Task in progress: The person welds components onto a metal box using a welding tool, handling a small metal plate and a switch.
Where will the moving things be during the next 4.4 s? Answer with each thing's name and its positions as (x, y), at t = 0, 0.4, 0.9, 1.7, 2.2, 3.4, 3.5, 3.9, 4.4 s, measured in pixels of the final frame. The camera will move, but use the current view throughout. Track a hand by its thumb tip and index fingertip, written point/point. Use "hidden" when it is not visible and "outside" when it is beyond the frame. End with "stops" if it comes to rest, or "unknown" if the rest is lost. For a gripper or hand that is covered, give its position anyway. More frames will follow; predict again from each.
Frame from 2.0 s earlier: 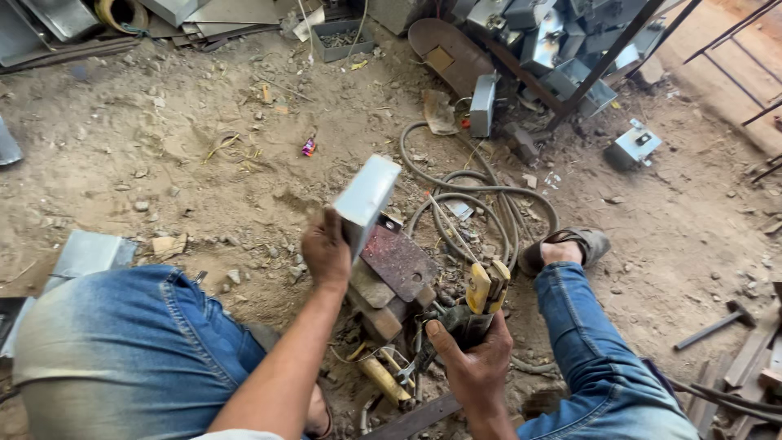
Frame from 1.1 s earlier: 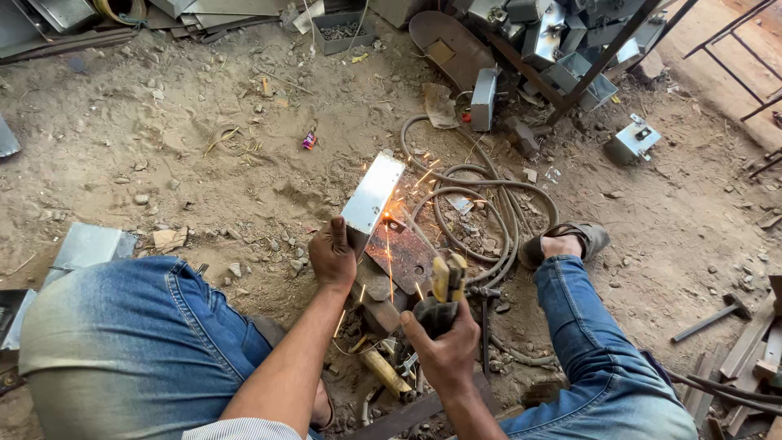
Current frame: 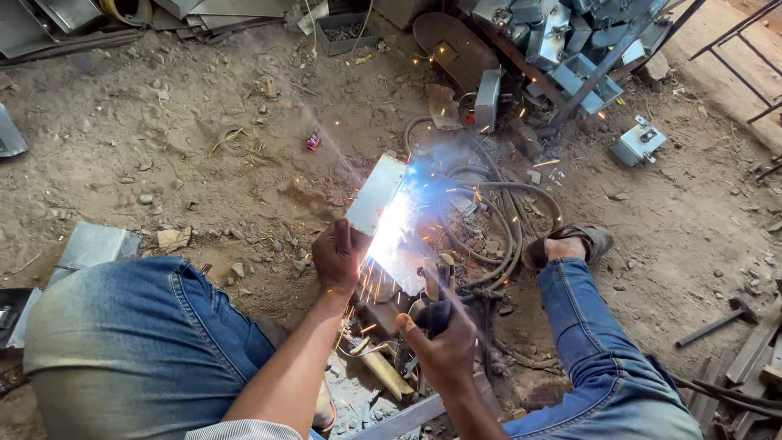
galvanized metal box with ring handle: (378, 199) (376, 201) (374, 189) (390, 188) (394, 228) (409, 254) (407, 258) (415, 261) (386, 218)
yellow and black welding electrode holder: (437, 299) (473, 298) (519, 296) (517, 292) (486, 284) (490, 277) (490, 282) (491, 283) (484, 260)
left hand: (345, 220)/(351, 245) (342, 218)/(353, 237) (281, 193)/(326, 187) (290, 178)/(342, 191) (411, 244)/(409, 233) (376, 224)/(370, 200) (372, 232)/(371, 209) (385, 235)/(377, 216) (356, 186)/(341, 182)
right hand: (401, 319)/(417, 312) (430, 308)/(453, 305) (476, 297)/(494, 298) (474, 290)/(492, 292) (435, 298)/(465, 285) (442, 287)/(489, 272) (440, 293)/(483, 273) (446, 290)/(484, 275) (460, 262)/(480, 253)

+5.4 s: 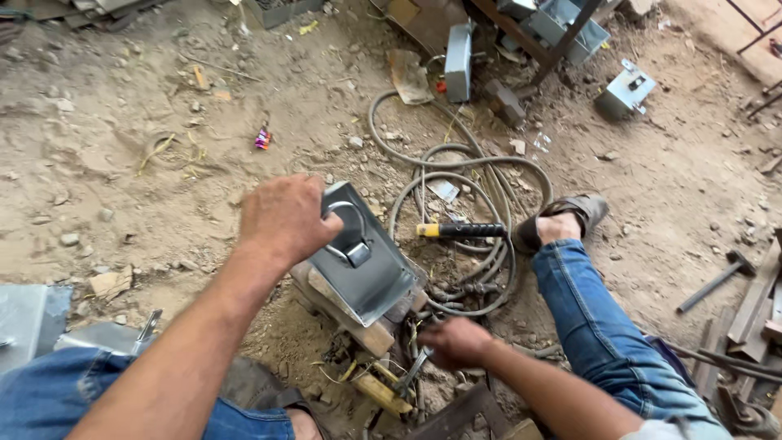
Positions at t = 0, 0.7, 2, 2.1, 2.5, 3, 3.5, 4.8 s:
galvanized metal box with ring handle: (360, 254) (353, 266) (350, 263) (353, 269) (359, 288) (362, 289) (370, 270) (358, 238)
small steel wrench: (415, 364) hidden hidden hidden (444, 315) (427, 312) (426, 316) (460, 302)
left hand: (329, 219)/(312, 211) (320, 222)/(327, 211) (319, 206)/(324, 219) (315, 208)/(325, 216) (330, 227)/(346, 200) (385, 264)/(378, 262) (393, 341)/(388, 327) (374, 243)/(352, 262)
right hand: (427, 344)/(412, 340) (449, 337)/(445, 334) (386, 305)/(391, 280) (388, 313)/(391, 284) (448, 319)/(450, 286) (398, 333)/(415, 308) (412, 316)/(416, 303) (453, 301)/(447, 299)

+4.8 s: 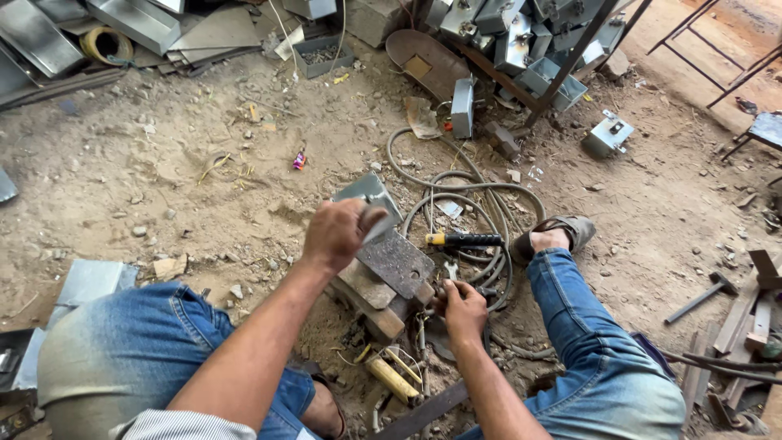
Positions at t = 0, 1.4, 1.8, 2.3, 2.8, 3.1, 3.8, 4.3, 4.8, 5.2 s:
galvanized metal box with ring handle: (368, 208) (351, 227) (352, 232) (354, 235) (347, 236) (352, 240) stops
small steel wrench: (451, 275) (440, 315) (438, 330) stops
dark-handled hammer: hidden hidden hidden hidden hidden hidden hidden (399, 190) (441, 153) (418, 204)
left hand: (380, 208)/(363, 231) (297, 196)/(313, 208) (300, 201)/(309, 214) (290, 176)/(301, 201) (337, 184)/(312, 187) (349, 189)/(332, 198) (350, 188)/(328, 192) (352, 189)/(328, 188) (348, 193)/(327, 191) (348, 191)/(322, 178)
right hand: (447, 281)/(442, 282) (452, 307)/(454, 307) (459, 295)/(455, 292) (455, 289)/(452, 287) (495, 296)/(491, 290) (474, 329)/(482, 333) (520, 342)/(525, 349) (449, 254)/(445, 281) (480, 237)/(464, 262) (440, 259)/(437, 283)

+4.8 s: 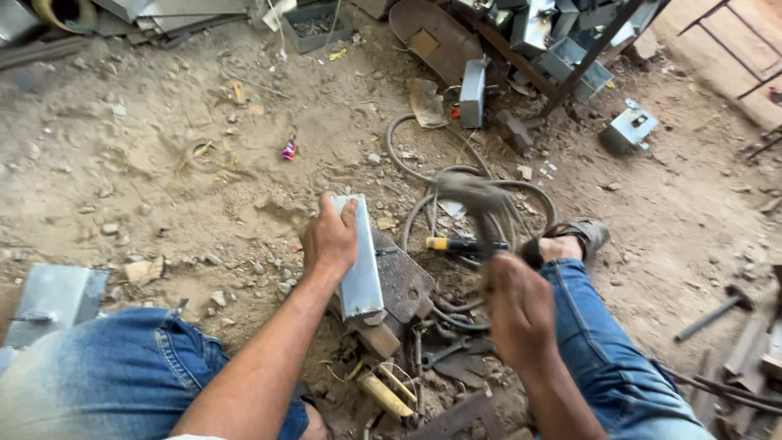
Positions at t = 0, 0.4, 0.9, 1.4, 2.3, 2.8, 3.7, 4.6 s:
galvanized metal box with ring handle: (357, 257) (353, 256) (361, 256) (357, 257) (380, 283) (391, 292) (408, 269) (401, 276)
dark-handled hammer: (480, 214) (440, 263) (420, 286) (468, 258) (519, 425) (519, 425) (519, 425) hidden
left hand: (350, 202)/(326, 195) (350, 199)/(321, 181) (348, 205)/(319, 191) (376, 221)/(334, 180) (404, 279)/(407, 253) (347, 261)/(338, 186) (446, 341)/(439, 261) (349, 228)/(338, 166)
right hand: (504, 273)/(482, 298) (452, 284)/(447, 309) (429, 289)/(426, 313) (462, 285)/(459, 297) (419, 323)/(407, 312) (445, 326)/(439, 310) (449, 314)/(440, 308) (452, 322)/(445, 301)

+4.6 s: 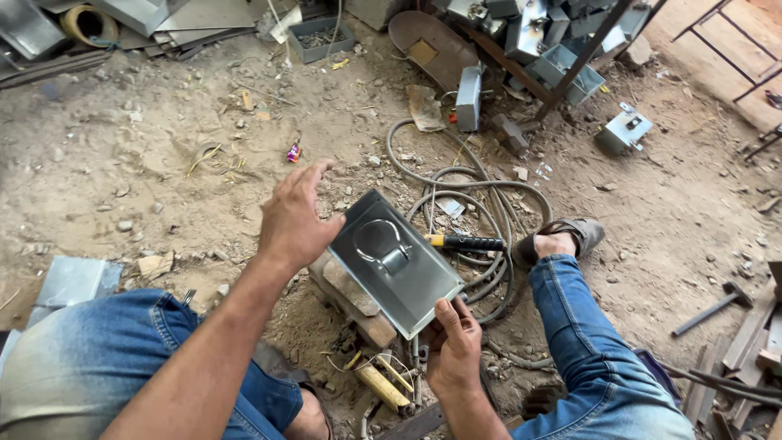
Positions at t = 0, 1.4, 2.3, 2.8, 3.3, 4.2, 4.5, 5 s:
galvanized metal box with ring handle: (393, 262) (378, 257) (402, 273) (409, 274) (398, 276) (351, 229) (346, 232) (350, 248)
left hand: (344, 217)/(333, 159) (436, 331)/(447, 251) (356, 243)/(352, 215) (384, 250)/(382, 207) (393, 257)/(385, 221) (301, 208)/(312, 205) (312, 201)/(308, 219) (306, 230)/(319, 241)
right hand: (442, 305)/(437, 287) (444, 300)/(429, 289) (455, 309)/(451, 279) (448, 296)/(448, 280) (452, 295)/(448, 281) (475, 281)/(466, 275) (495, 270)/(483, 271) (465, 260)/(470, 238)

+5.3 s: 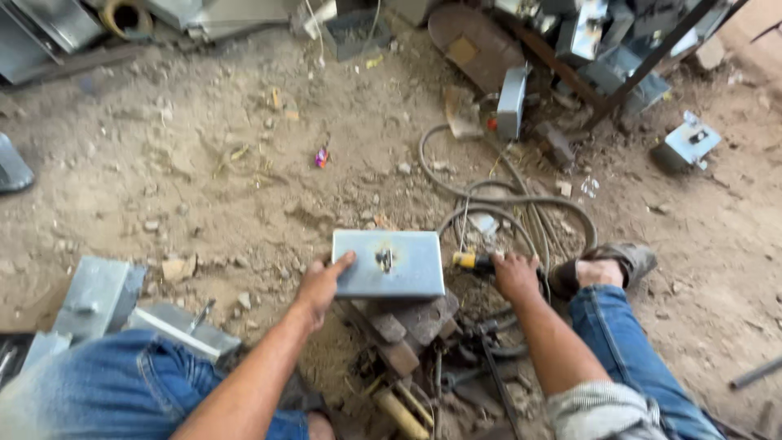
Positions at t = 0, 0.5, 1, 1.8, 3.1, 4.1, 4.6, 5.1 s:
yellow and black welding electrode holder: (486, 263) (543, 246) (493, 367) (445, 373) (449, 378) (444, 368) (455, 369) (482, 374)
left hand: (351, 254)/(347, 256) (363, 254)/(357, 254) outside/(460, 422) outside/(418, 423) outside/(417, 427) (429, 429)/(418, 413) (431, 433)/(429, 411) (435, 434)/(430, 414)
right hand: (499, 277)/(494, 254) (549, 244)/(539, 240) (454, 392)/(478, 360) (420, 389)/(442, 376) (425, 390)/(443, 375) (422, 388)/(441, 355) (427, 381)/(449, 369) (450, 382)/(472, 362)

